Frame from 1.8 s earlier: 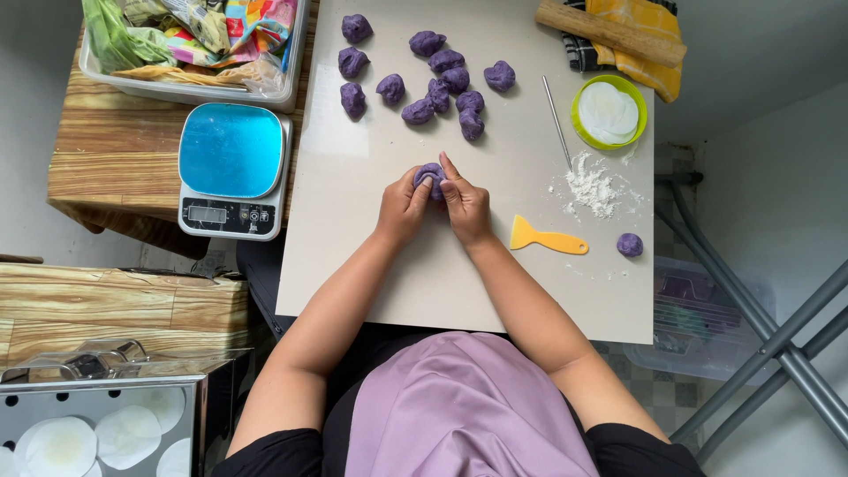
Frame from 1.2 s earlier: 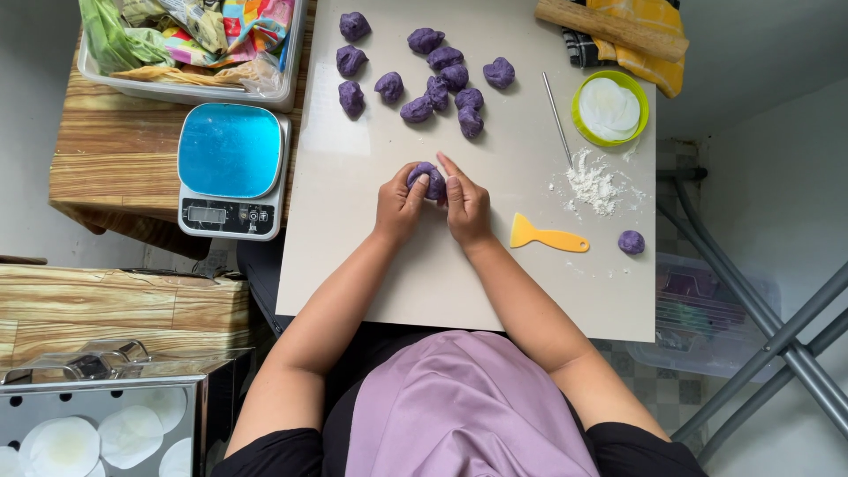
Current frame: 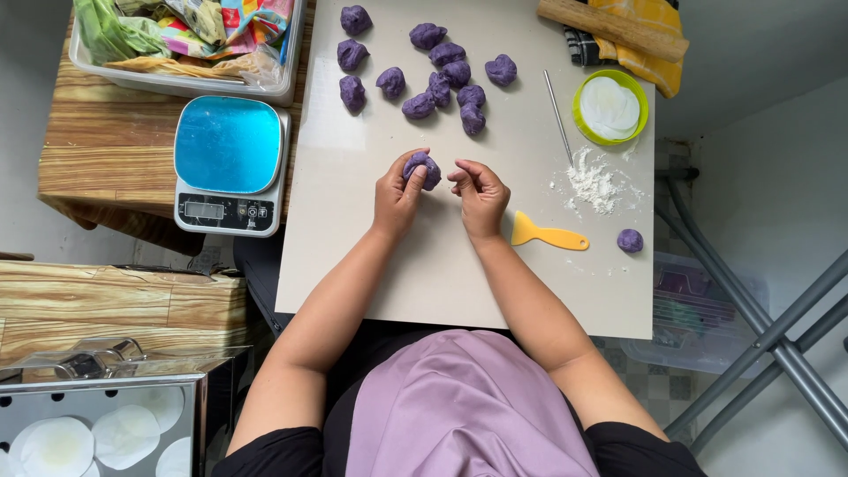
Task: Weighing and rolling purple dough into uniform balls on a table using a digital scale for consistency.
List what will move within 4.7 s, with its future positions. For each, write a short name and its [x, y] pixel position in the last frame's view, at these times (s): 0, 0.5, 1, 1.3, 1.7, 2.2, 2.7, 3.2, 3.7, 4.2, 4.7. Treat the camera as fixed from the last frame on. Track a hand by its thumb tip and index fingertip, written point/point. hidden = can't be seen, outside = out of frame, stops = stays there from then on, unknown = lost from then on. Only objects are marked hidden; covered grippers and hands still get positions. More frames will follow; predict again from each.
purple dough ball: [421, 171] [424, 175] [436, 179] [428, 178] [432, 182] [439, 181] [432, 189] [432, 186] [422, 181] [410, 182] [427, 201]
left hand: [418, 167]/[424, 150] [422, 169]/[431, 160] [446, 188]/[442, 182] [420, 172]/[433, 177] [428, 186]/[439, 185] [440, 184]/[444, 177] [424, 190]/[447, 176] [429, 177]/[438, 181] [416, 172]/[430, 168] [428, 173]/[434, 178] [412, 181]/[444, 199]
right hand: [457, 168]/[458, 162] [435, 187]/[436, 149] [442, 185]/[436, 167] [433, 203]/[433, 154] [418, 195]/[429, 158] [456, 201]/[437, 155] [428, 198]/[432, 158] [425, 192]/[426, 158] [414, 200]/[420, 161] [411, 202]/[424, 157] [435, 198]/[429, 178]

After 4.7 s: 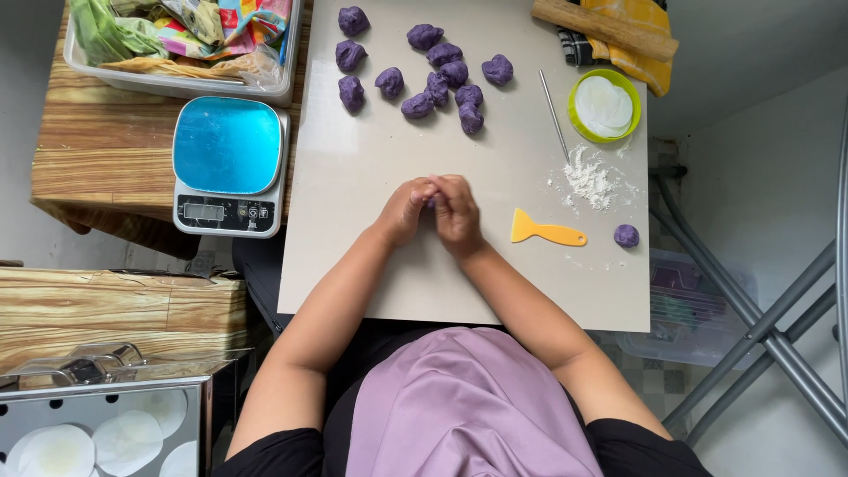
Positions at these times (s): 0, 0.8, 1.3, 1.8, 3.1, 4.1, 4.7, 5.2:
purple dough ball: [432, 201] hidden hidden [485, 194] hidden hidden hidden hidden
left hand: [418, 181]/[447, 199] [349, 156]/[398, 147] [342, 158]/[386, 150] [418, 163]/[422, 160] [396, 158]/[407, 148] [380, 154]/[389, 146] stops
right hand: [440, 198]/[434, 178] [403, 192]/[415, 143] [404, 218]/[408, 179] [470, 198]/[476, 176] [421, 224]/[436, 197] [448, 268]/[441, 245] [391, 169]/[414, 111] [447, 261]/[435, 230]

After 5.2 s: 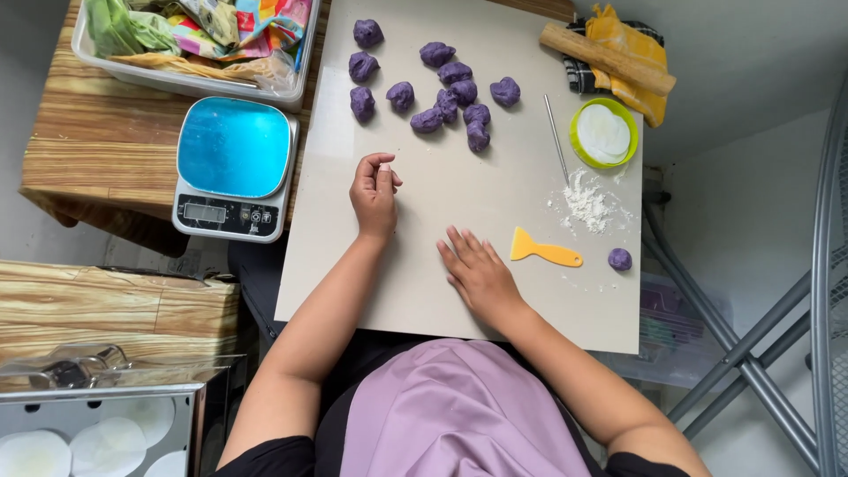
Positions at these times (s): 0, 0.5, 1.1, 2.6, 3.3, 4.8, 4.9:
right hand: [447, 277]/[437, 246] [413, 192]/[427, 147] [437, 264]/[426, 235] [428, 235]/[421, 211] [414, 224]/[412, 190] [447, 268]/[444, 249] [441, 255]/[443, 242]

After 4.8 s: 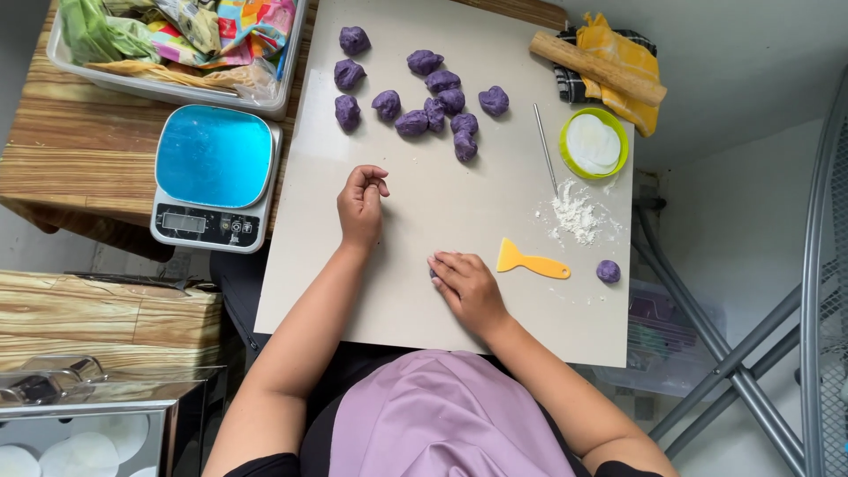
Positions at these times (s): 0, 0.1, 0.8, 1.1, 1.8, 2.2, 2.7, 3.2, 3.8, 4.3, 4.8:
right hand: [430, 280]/[427, 261] [424, 266]/[426, 253] [387, 216]/[397, 212] [415, 258]/[418, 252] [374, 194]/[392, 173] [394, 249]/[388, 224] [405, 233]/[417, 225] [385, 181]/[402, 184] [407, 219]/[430, 219] [404, 204]/[421, 182] [409, 227]/[414, 220]

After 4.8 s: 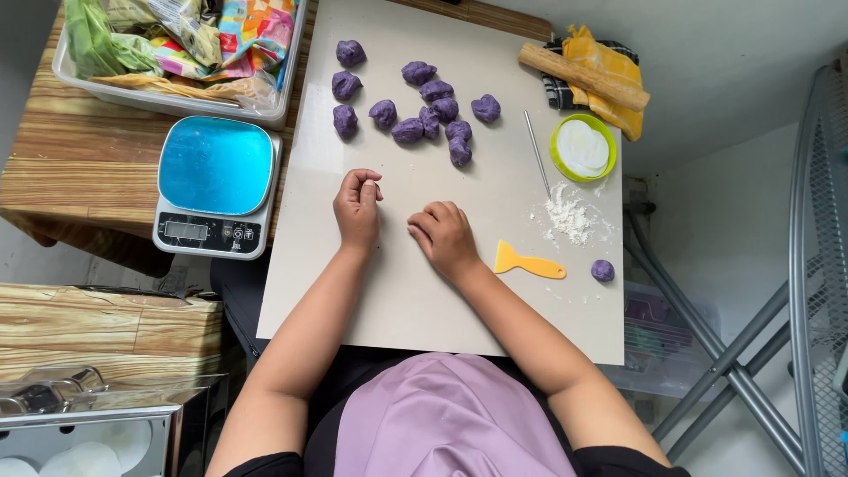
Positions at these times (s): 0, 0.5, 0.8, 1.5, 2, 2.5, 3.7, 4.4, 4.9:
right hand: [410, 228]/[414, 221] [383, 167]/[404, 176] [407, 218]/[428, 225] [386, 181]/[409, 177] [421, 248]/[420, 229] [392, 181]/[410, 182] [384, 186]/[404, 180] [420, 261]/[419, 242] [384, 187]/[390, 167]

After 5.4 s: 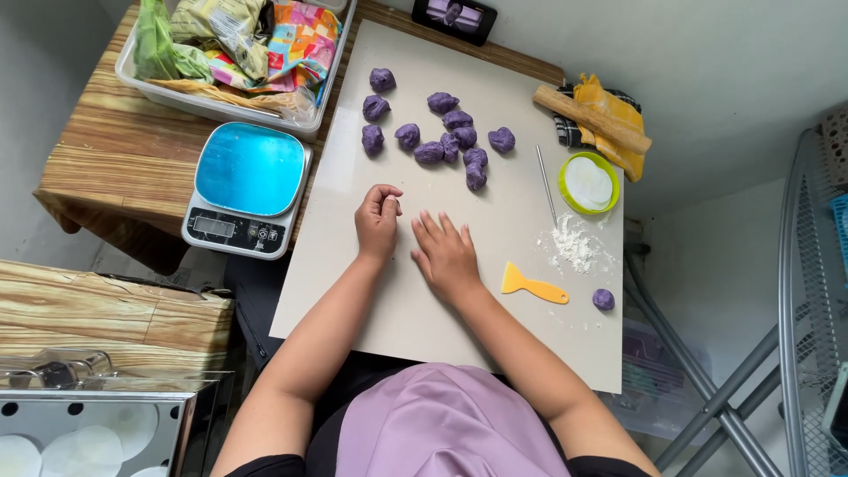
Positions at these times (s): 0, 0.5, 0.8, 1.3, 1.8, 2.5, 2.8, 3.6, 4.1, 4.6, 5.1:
right hand: [413, 250]/[413, 222] [418, 237]/[418, 229] [397, 190]/[402, 181] [445, 235]/[453, 224] [405, 221]/[425, 213] [433, 232]/[454, 245] [417, 239]/[438, 239] [455, 231]/[463, 232] [399, 229]/[419, 225] [397, 228]/[401, 195] [425, 275]/[424, 264]

